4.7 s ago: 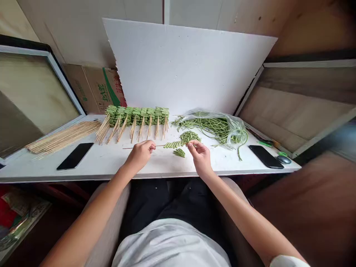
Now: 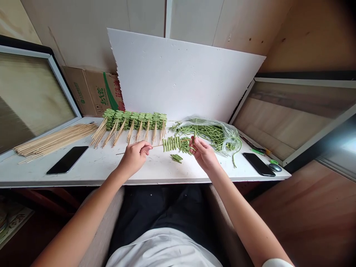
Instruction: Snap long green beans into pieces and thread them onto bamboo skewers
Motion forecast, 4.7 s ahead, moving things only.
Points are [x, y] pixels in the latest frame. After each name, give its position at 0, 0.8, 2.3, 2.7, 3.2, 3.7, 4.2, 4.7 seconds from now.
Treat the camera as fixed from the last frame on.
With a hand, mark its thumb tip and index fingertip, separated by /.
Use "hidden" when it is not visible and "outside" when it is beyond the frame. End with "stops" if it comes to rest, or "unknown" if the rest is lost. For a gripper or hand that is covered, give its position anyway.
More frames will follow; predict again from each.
short green bean piece: [195, 138] [190, 140] [190, 143] [190, 140] [192, 141] [190, 144] [187, 147] [183, 149]
left hand: [148, 146]/[151, 150] [147, 146]/[150, 150] [143, 151]/[151, 151] [144, 149]/[151, 150] [144, 151]/[152, 152] [140, 153]/[151, 152] stops
right hand: [195, 139]/[192, 140] [191, 141]/[188, 141] [190, 143]/[189, 145] [194, 141]/[191, 144] [191, 144]/[192, 144] [189, 145]/[189, 148] [187, 146]/[189, 148] [184, 149]/[187, 152]

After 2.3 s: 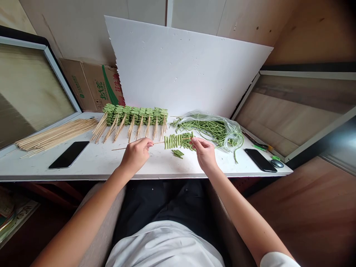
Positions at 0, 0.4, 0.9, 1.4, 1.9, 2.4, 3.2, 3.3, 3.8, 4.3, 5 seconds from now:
bamboo skewer with green bean pieces: [164, 142] [165, 141] [164, 142] [165, 143] [165, 143] [166, 145] [164, 143] [163, 142] [158, 138] [156, 137] [156, 136]
short green bean piece: [192, 138] [193, 135] [194, 136] [192, 139] [190, 142] [185, 145] [183, 144] [183, 141] hidden hidden hidden
short green bean piece: hidden hidden hidden hidden hidden hidden hidden hidden hidden [178, 152] [190, 137]
left hand: [145, 146]/[153, 146] [145, 144]/[152, 145] [145, 146]/[153, 147] [142, 148]/[152, 147] [142, 148]/[153, 147] [143, 150]/[155, 149] [140, 148]/[152, 147] [138, 147]/[151, 145] [138, 142]/[147, 141] [139, 140]/[146, 140] [139, 138]/[145, 139]
right hand: [192, 139]/[191, 140] [196, 136]/[193, 139] [193, 139]/[194, 139] [191, 140]/[191, 143] [190, 141]/[191, 144] [187, 144]/[189, 147] [183, 145]/[184, 147] [184, 145]/[183, 142] [186, 148]/[180, 147] [178, 154]/[176, 154] [192, 137]/[189, 137]

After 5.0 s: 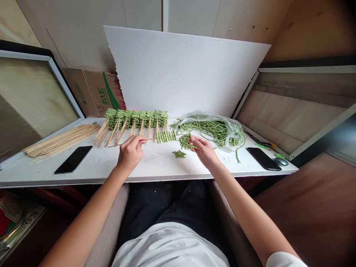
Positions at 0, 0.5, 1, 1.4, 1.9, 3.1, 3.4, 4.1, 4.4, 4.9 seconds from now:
bamboo skewer with green bean pieces: [156, 138] [159, 140] [160, 141] [160, 141] [160, 141] [161, 142] [161, 143] [162, 144] stops
short green bean piece: [190, 138] [190, 137] [188, 139] [188, 139] [188, 139] [188, 141] [188, 143] [187, 144] stops
left hand: [140, 141]/[145, 141] [140, 143]/[148, 143] [141, 144]/[149, 144] [141, 144]/[150, 144] [141, 144]/[149, 144] [140, 147]/[151, 146] [140, 148]/[151, 146] [142, 148]/[151, 148] [140, 150]/[151, 149] [142, 151]/[151, 150]
right hand: [192, 138]/[189, 138] [192, 137]/[189, 140] [190, 139]/[186, 141] [190, 138]/[186, 140] [190, 139]/[186, 141] [190, 140]/[187, 142] [189, 141]/[186, 144] [187, 142]/[186, 147] stops

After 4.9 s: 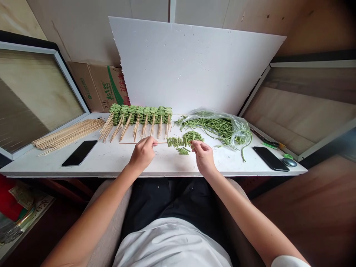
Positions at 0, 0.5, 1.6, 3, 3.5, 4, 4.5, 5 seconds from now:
bamboo skewer with green bean pieces: [167, 142] [167, 143] [173, 141] [175, 145] [176, 145] [175, 145] [177, 146] [173, 142]
short green bean piece: [192, 143] [190, 144] [197, 137] [198, 139] [198, 140] [196, 141] [197, 141] [194, 139]
left hand: [146, 147]/[156, 146] [147, 148]/[156, 147] [162, 146]/[163, 147] [165, 149]/[168, 150] [166, 150]/[169, 150] [165, 150]/[168, 149] [167, 152]/[170, 151] [163, 147]/[166, 147]
right hand: [193, 141]/[192, 146] [191, 142]/[190, 146] [198, 136]/[196, 137] [198, 138]/[197, 139] [198, 138]/[197, 140] [197, 139]/[195, 141] [197, 139]/[195, 141] [195, 138]/[192, 138]

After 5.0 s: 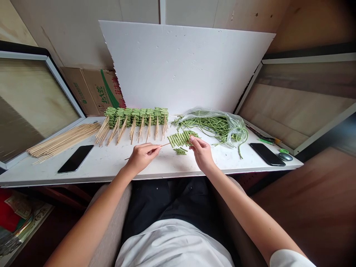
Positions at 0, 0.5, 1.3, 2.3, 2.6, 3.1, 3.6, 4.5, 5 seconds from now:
bamboo skewer with green bean pieces: [169, 143] [163, 139] [163, 141] [160, 140] [162, 138] [166, 140] [167, 140] stops
short green bean piece: hidden hidden [184, 150] [187, 139] [191, 136] [194, 133] [193, 133] stops
left hand: [159, 148]/[162, 148] [155, 145]/[156, 144] [155, 145]/[156, 146] [153, 144]/[154, 144] [153, 144]/[154, 143] [155, 145]/[157, 145] [157, 146]/[159, 146] stops
right hand: [190, 138]/[188, 137] [186, 148]/[185, 148] [187, 149]/[183, 148] [187, 141]/[186, 139] [193, 135]/[190, 136] [195, 133]/[193, 133] [194, 134]/[192, 134] [195, 135]/[194, 136] [194, 136]/[193, 137]

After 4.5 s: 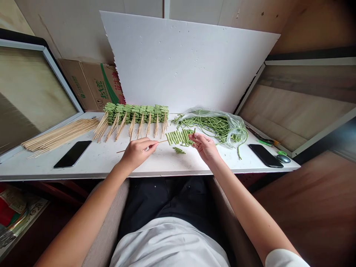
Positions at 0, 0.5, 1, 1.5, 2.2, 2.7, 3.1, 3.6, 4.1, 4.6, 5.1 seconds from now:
bamboo skewer with green bean pieces: [167, 140] [167, 141] [167, 141] [166, 142] [167, 142] [166, 140] [159, 136] [158, 135] [159, 136] [163, 137] [164, 139]
short green bean piece: [194, 133] [194, 135] [194, 135] [192, 138] [190, 140] [189, 137] hidden hidden hidden hidden hidden
short green bean piece: hidden hidden hidden hidden hidden hidden hidden [182, 151] [188, 139] [194, 133] [191, 135]
left hand: [156, 144]/[159, 145] [155, 145]/[158, 145] [155, 146]/[159, 145] [154, 146]/[157, 146] [155, 147]/[159, 146] [154, 144]/[158, 144] [150, 140]/[152, 139] [149, 140]/[151, 139] [149, 140]/[152, 139] [152, 142]/[156, 141] [153, 143]/[156, 142]
right hand: [195, 134]/[194, 135] [195, 134]/[193, 136] [194, 135]/[194, 137] [191, 138]/[192, 138] [192, 138]/[192, 140] [191, 137]/[189, 138] [183, 147]/[182, 147] [181, 152]/[179, 147] [188, 139]/[187, 141] [195, 134]/[192, 133] [193, 136]/[191, 137]

